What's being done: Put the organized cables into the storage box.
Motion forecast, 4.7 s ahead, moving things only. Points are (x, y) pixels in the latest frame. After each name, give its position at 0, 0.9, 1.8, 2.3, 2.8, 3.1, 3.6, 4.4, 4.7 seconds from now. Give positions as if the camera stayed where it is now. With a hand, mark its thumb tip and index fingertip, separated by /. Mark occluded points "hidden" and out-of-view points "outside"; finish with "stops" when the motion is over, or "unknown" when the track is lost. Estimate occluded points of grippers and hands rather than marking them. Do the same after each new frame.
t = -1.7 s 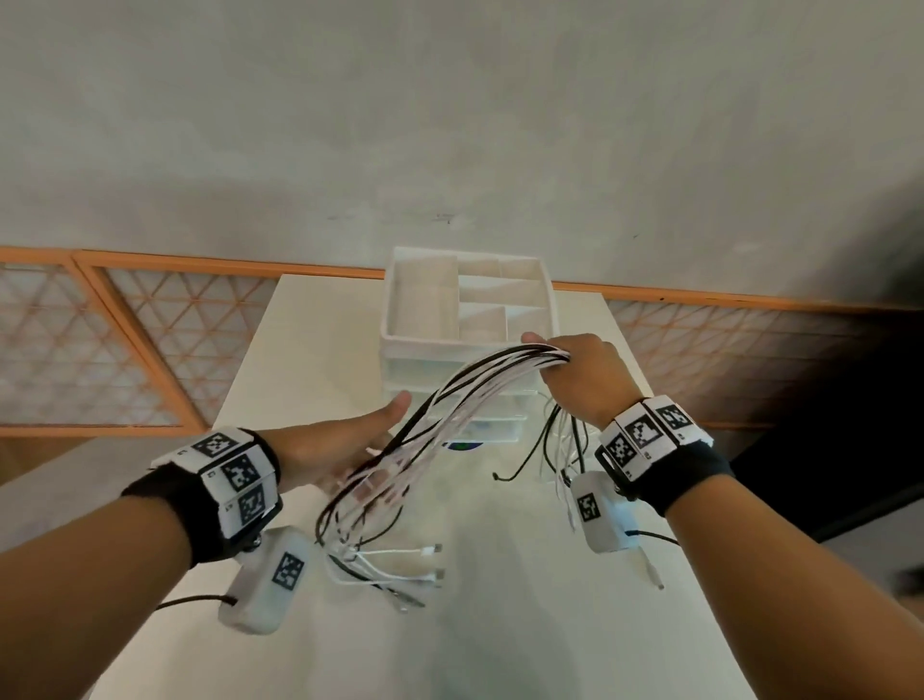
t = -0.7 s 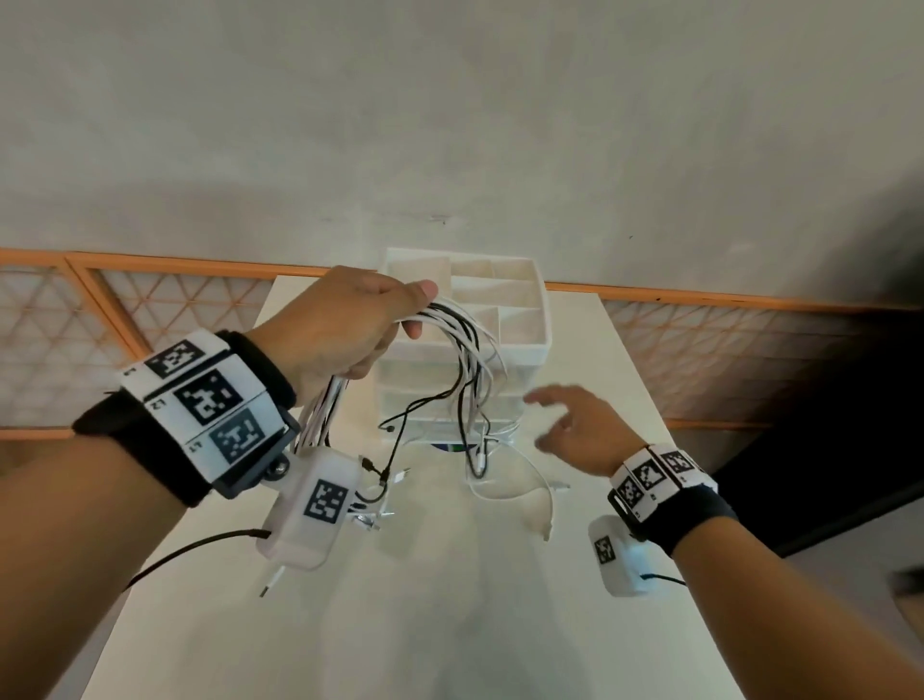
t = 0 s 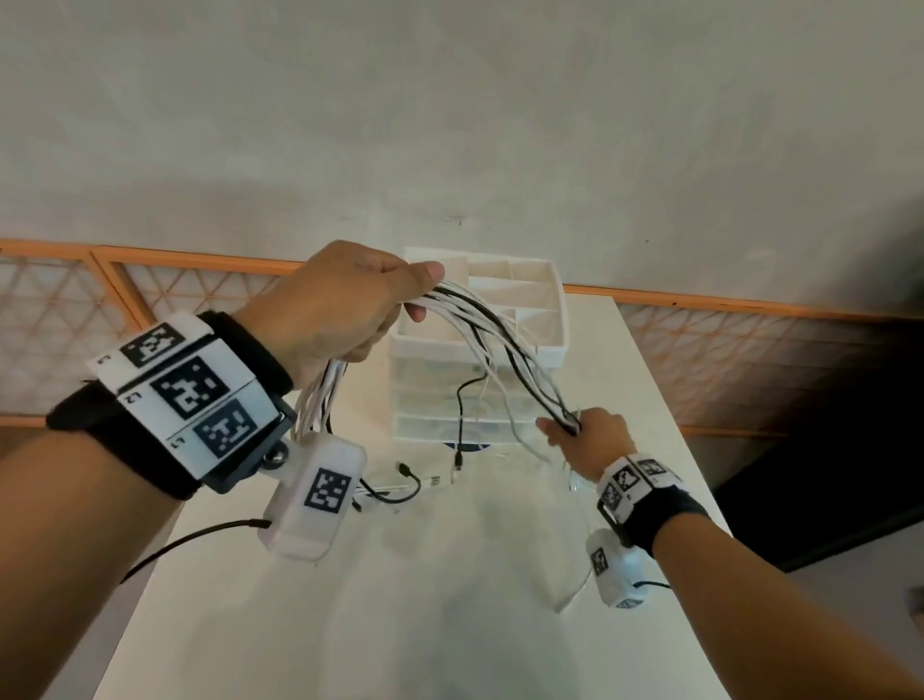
bundle of black and white cables: (462, 306) (515, 349) (518, 366) (527, 493) (481, 492) (486, 541) (442, 589) (552, 579) (538, 577)
left hand: (436, 264)/(417, 308) (488, 392)/(449, 426) (412, 388)/(431, 386) (415, 436)/(437, 428) (386, 496)/(374, 515) (382, 539)/(391, 538) (343, 496)/(407, 547) (411, 500)/(453, 588) (399, 508)/(437, 592)
right hand: (537, 420)/(561, 452) (579, 323)/(597, 344) (626, 345)/(625, 341) (584, 466)/(572, 424) (454, 492)/(475, 514) (393, 566)/(404, 519) (396, 594)/(396, 588) (448, 613)/(411, 554) (421, 608)/(391, 550)

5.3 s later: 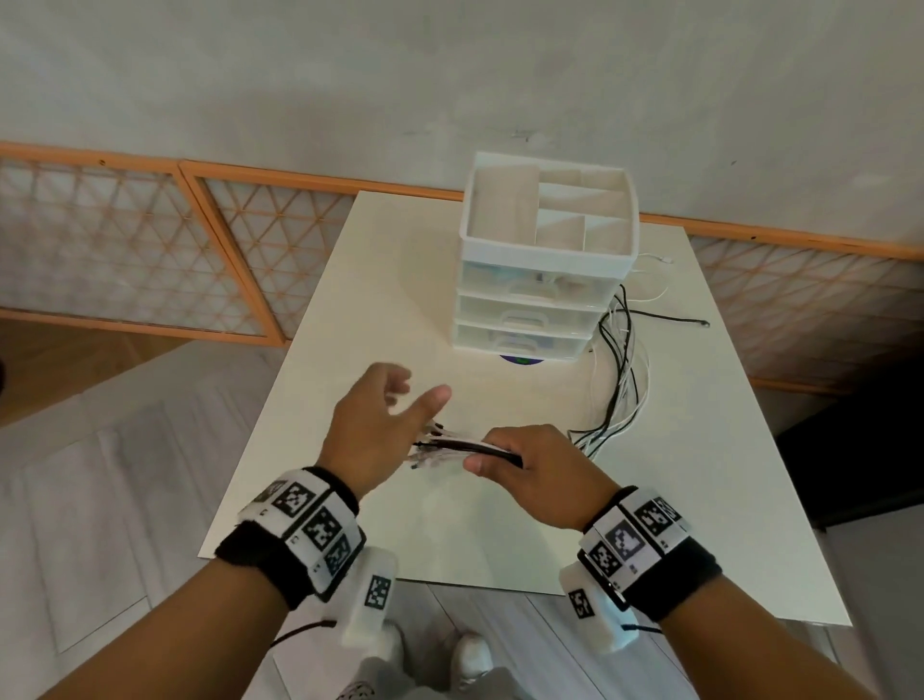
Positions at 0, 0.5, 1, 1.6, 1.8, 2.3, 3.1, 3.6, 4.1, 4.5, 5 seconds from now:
bundle of black and white cables: (498, 453) (490, 405) (499, 336) (470, 400) (468, 405) (479, 426) (456, 416) (478, 414) (467, 336) (450, 345) (453, 334)
left hand: (447, 387)/(417, 376) (472, 360)/(445, 422) (482, 329)/(477, 363) (481, 327)/(480, 358) (465, 314)/(468, 355) (504, 337)/(456, 375) (491, 320)/(445, 358) (501, 464)/(484, 452) (471, 352)/(459, 373) (500, 338)/(462, 342) (489, 336)/(460, 323)
right hand: (467, 457)/(501, 477) (505, 394)/(486, 421) (511, 365)/(519, 384) (466, 420)/(467, 398) (459, 431)/(488, 399) (515, 416)/(546, 425) (474, 404)/(502, 447) (469, 429)/(494, 393) (534, 365)/(522, 353) (471, 415)/(461, 362) (470, 403)/(470, 389)

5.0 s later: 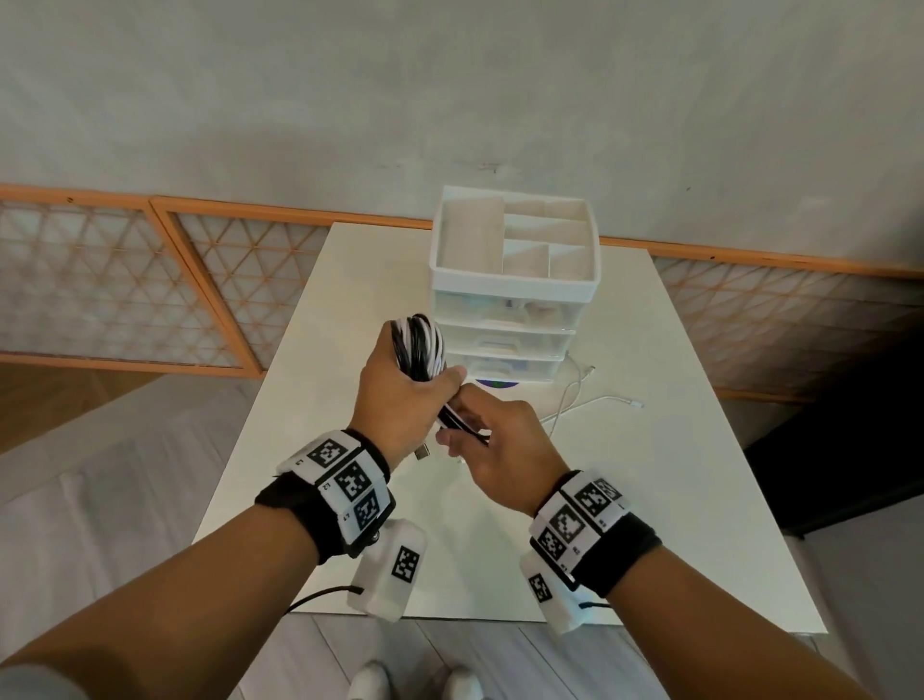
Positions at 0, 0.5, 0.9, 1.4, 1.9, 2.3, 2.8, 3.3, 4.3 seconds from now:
bundle of black and white cables: (423, 364) (464, 409) (441, 364) (455, 406) (459, 395) (422, 338) (402, 337) (454, 411) (432, 390)
left hand: (458, 364)/(430, 352) (504, 422)/(482, 438) (478, 356)/(454, 364) (489, 419)/(472, 394) (473, 417)/(467, 403) (442, 346)/(421, 356) (443, 336)/(420, 329) (488, 438)/(485, 421) (447, 421)/(451, 390)
right hand: (442, 431)/(441, 417) (503, 405)/(513, 433) (430, 468)/(444, 414) (476, 389)/(503, 415) (489, 396)/(510, 399) (495, 355)/(501, 373) (461, 421)/(429, 363) (488, 433)/(486, 438) (484, 383)/(502, 375)

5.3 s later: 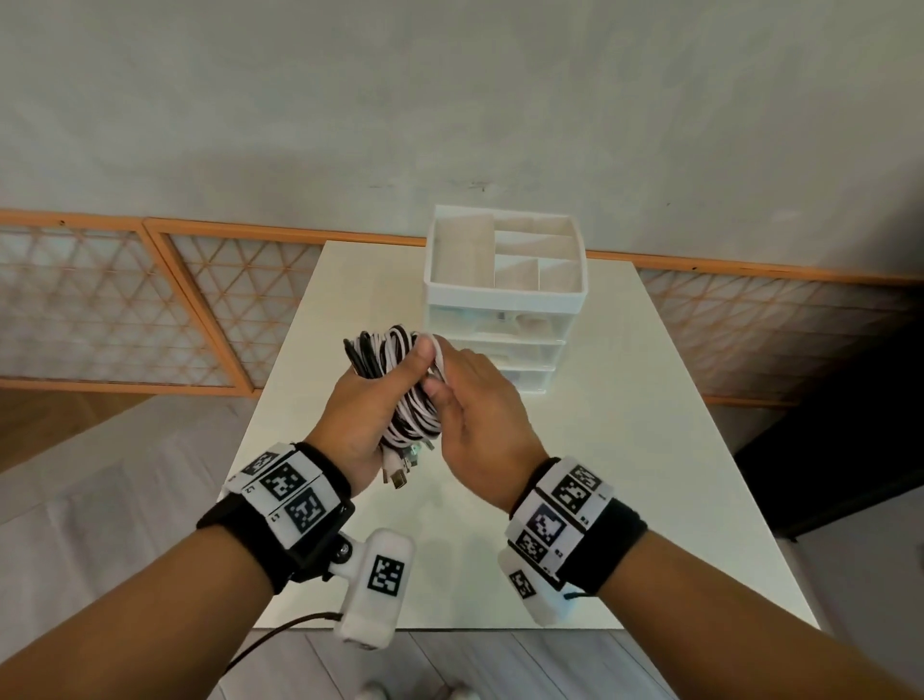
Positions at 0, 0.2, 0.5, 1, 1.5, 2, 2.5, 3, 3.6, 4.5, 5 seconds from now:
bundle of black and white cables: (404, 390) (401, 393) (397, 384) (401, 385) (388, 361) (432, 413) (420, 417) (420, 393) (405, 389) (408, 389) (413, 383)
left hand: (433, 342)/(442, 360) (423, 358)/(437, 365) (441, 344)/(434, 351) (422, 358)/(438, 353) (423, 334)/(418, 333) (467, 432)/(460, 403) (459, 416)/(451, 402) (452, 380)/(458, 373) (438, 350)/(439, 358) (443, 351)/(430, 356) (450, 347)/(437, 350)
right hand: (435, 378)/(420, 340) (438, 394)/(426, 335) (439, 396)/(434, 330) (442, 390)/(434, 336) (459, 409)/(448, 395) (459, 463)/(455, 450) (461, 419)/(468, 393) (461, 380)/(467, 332) (459, 393)/(427, 359) (439, 389)/(468, 315) (442, 382)/(429, 380)

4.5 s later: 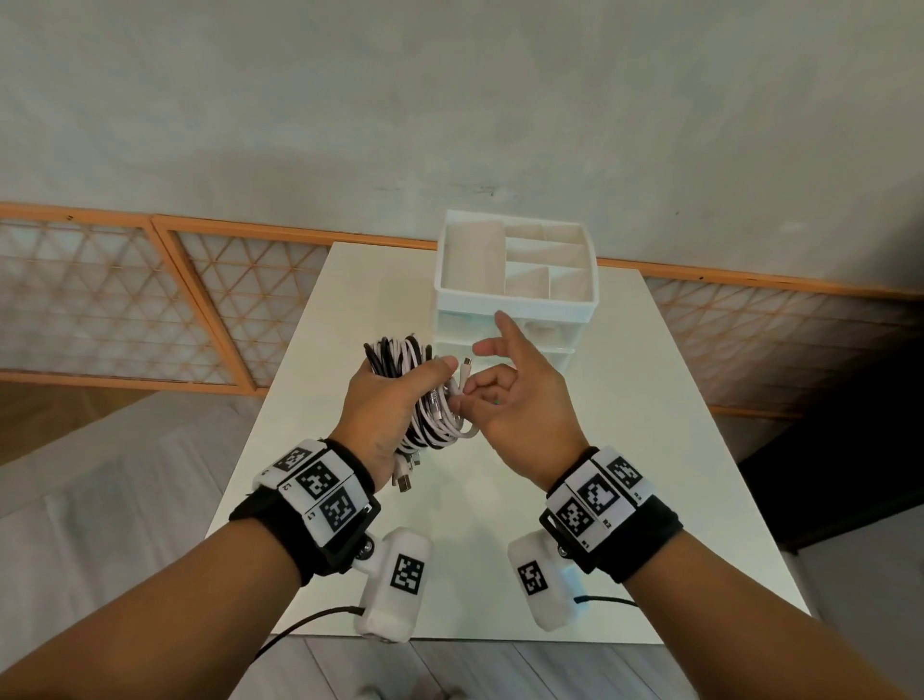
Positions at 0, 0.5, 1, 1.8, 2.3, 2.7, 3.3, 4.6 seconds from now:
bundle of black and white cables: (419, 397) (424, 391) (419, 387) (483, 365) (520, 367) (552, 373) (520, 353) (505, 388)
translucent plastic drawer: (508, 372) (508, 372) (508, 372) (508, 372) (508, 372) (508, 372) (489, 364) (493, 390)
left hand: (456, 360)/(442, 364) (463, 356)/(448, 359) (446, 369)/(445, 362) (511, 379)/(499, 356) (549, 377)/(532, 362) (509, 333)/(504, 355) (497, 388)/(495, 378) (504, 380)/(498, 358)
right hand: (451, 397)/(481, 324) (453, 391)/(441, 389) (456, 354)/(454, 342) (466, 415)/(480, 337) (511, 401)/(520, 347) (543, 399)/(555, 352) (516, 386)/(518, 325) (514, 434)/(513, 396)

